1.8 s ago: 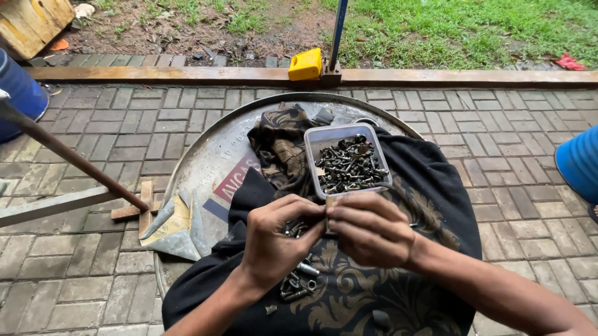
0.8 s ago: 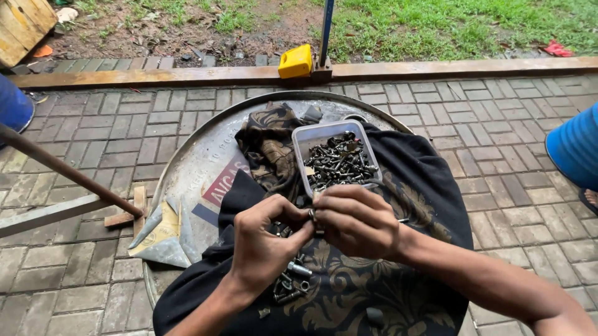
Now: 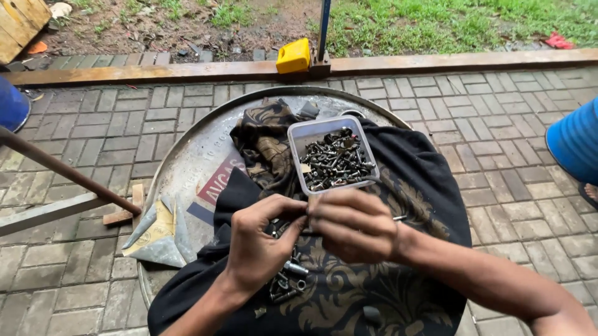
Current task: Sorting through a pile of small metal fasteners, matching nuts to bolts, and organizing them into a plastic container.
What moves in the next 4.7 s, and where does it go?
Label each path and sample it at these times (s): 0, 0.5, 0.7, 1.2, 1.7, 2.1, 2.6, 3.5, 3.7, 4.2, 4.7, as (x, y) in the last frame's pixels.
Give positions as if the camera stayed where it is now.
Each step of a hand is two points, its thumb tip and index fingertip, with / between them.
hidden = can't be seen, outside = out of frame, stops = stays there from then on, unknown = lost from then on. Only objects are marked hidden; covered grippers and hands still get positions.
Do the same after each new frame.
small folded piece of sandpaper: (314, 206) (311, 213) (317, 207) (317, 201) (315, 206) (318, 204) (319, 209) (319, 209) (319, 209) (320, 217) (327, 200)
left hand: (308, 218)/(310, 209) (304, 219)/(310, 210) (304, 216)/(308, 205) (306, 219)/(312, 207) (299, 221)/(311, 209) (297, 222)/(313, 208) stops
right hand: (324, 237)/(312, 222) (321, 250)/(310, 238) (324, 227)/(317, 216) (319, 225)/(315, 212) (325, 233)/(314, 226) (327, 228)/(317, 215) (327, 237)/(318, 224) (327, 244)/(317, 232) (328, 240)/(317, 228) (329, 255)/(316, 243) (327, 205)/(328, 206)

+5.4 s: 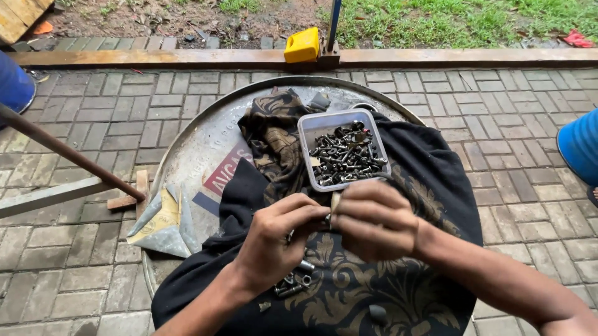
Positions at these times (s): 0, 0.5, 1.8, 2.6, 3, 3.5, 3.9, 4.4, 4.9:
silver socket-head bolt: (327, 219) hidden (318, 209) (321, 213) (317, 212) (315, 210) (314, 213) (316, 214) (319, 214)
small folded piece of sandpaper: (335, 204) (329, 211) (330, 202) (333, 198) (323, 206) (327, 199) (320, 208) (322, 206) (328, 200)
left hand: (320, 223)/(330, 211) (313, 222)/(326, 212) (319, 216)/(309, 220) (323, 220)/(313, 222) stops
right hand: (349, 229)/(333, 220) (337, 242)/(326, 234) (334, 237)/(324, 226) (336, 220)/(329, 210) (329, 244)/(318, 234) (332, 229)/(320, 219) (330, 243)/(316, 236) (334, 242)/(320, 228) (338, 229)/(324, 217)

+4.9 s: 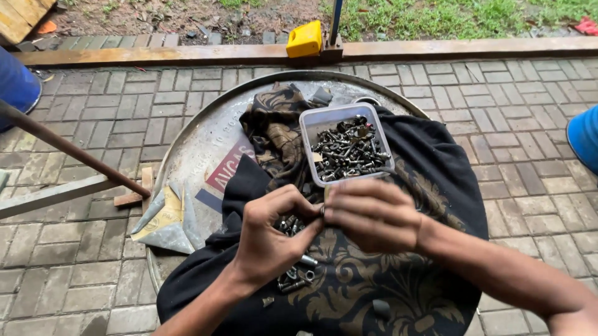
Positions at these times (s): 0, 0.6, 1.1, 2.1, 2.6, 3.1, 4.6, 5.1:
small folded piece of sandpaper: (329, 196) (321, 212) (320, 214) (327, 194) (329, 193) (329, 193) (328, 214) (334, 204)
left hand: (327, 218)/(316, 220) (325, 221)/(318, 221) (323, 217)/(314, 223) (325, 216)/(326, 207) (322, 214)/(326, 205) (319, 215)/(325, 209) (308, 223)/(329, 209) (306, 224)/(329, 210)
right hand: (340, 225)/(325, 213) (331, 255)/(317, 242) (331, 257)/(317, 244) (343, 224)/(325, 215) (342, 222)/(326, 212) (341, 221)/(325, 211) (334, 246)/(326, 242) (345, 242)/(329, 230)

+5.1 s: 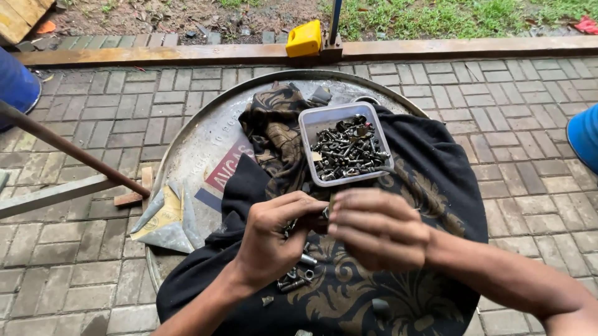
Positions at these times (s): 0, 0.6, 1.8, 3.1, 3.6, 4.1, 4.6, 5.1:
left hand: (306, 222)/(329, 208) (305, 223)/(328, 209) (310, 224)/(331, 214) (307, 224)/(328, 214) (310, 220)/(325, 213) (322, 215)/(312, 219) stops
right hand: (344, 240)/(329, 229) (344, 236)/(331, 228) (342, 247)/(330, 236) (345, 233)/(330, 224) (338, 243)/(326, 231) (340, 240)/(323, 233) (341, 231)/(325, 221) (345, 220)/(327, 209)

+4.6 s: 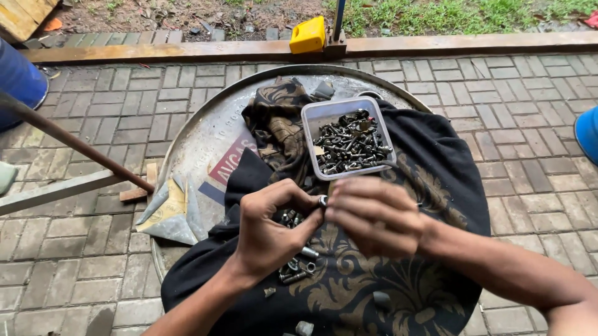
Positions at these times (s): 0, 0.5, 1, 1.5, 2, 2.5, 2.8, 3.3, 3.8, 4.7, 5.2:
left hand: (325, 206)/(313, 211) (328, 209)/(317, 212) (327, 213)/(318, 215) (328, 217)/(318, 217) (331, 219)/(321, 219) (331, 217)/(322, 219) (333, 215)/(323, 219) (334, 212)/(321, 217) (330, 213)/(320, 217) stops
right hand: (343, 223)/(327, 213) (346, 212)/(330, 201) (344, 220)/(330, 211) (339, 235)/(327, 225) (344, 238)/(327, 230) (343, 232)/(331, 227) (350, 222)/(334, 215) (357, 223)/(336, 216) (349, 222)/(334, 217) (337, 213)/(335, 217) (329, 222)/(333, 226)

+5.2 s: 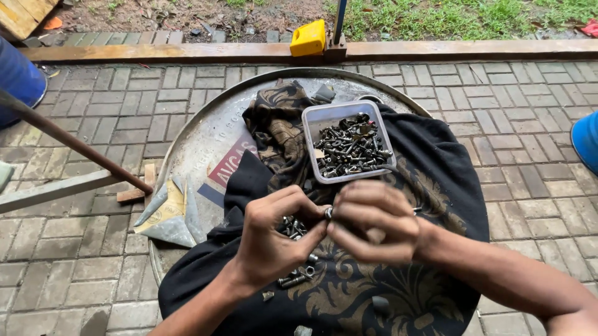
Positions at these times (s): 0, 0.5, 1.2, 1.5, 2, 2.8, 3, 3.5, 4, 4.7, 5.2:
left hand: (330, 221)/(319, 223) (329, 218)/(329, 214) (324, 217)/(333, 208) (319, 220)/(333, 208) (319, 216)/(332, 205) (316, 217)/(331, 205) (315, 218)/(333, 209) (327, 212)/(316, 215) (327, 211)/(314, 213) (331, 218)/(318, 221) (332, 218)/(326, 218)
right hand: (328, 226)/(332, 231) (329, 236)/(331, 238) (340, 238)/(330, 234) (346, 221)/(332, 215) (342, 227)/(330, 221) (332, 239)/(327, 233) (339, 254)/(327, 250) (334, 238)/(324, 235) (331, 234)/(331, 229) (326, 237)/(329, 238) (331, 246)/(328, 247)

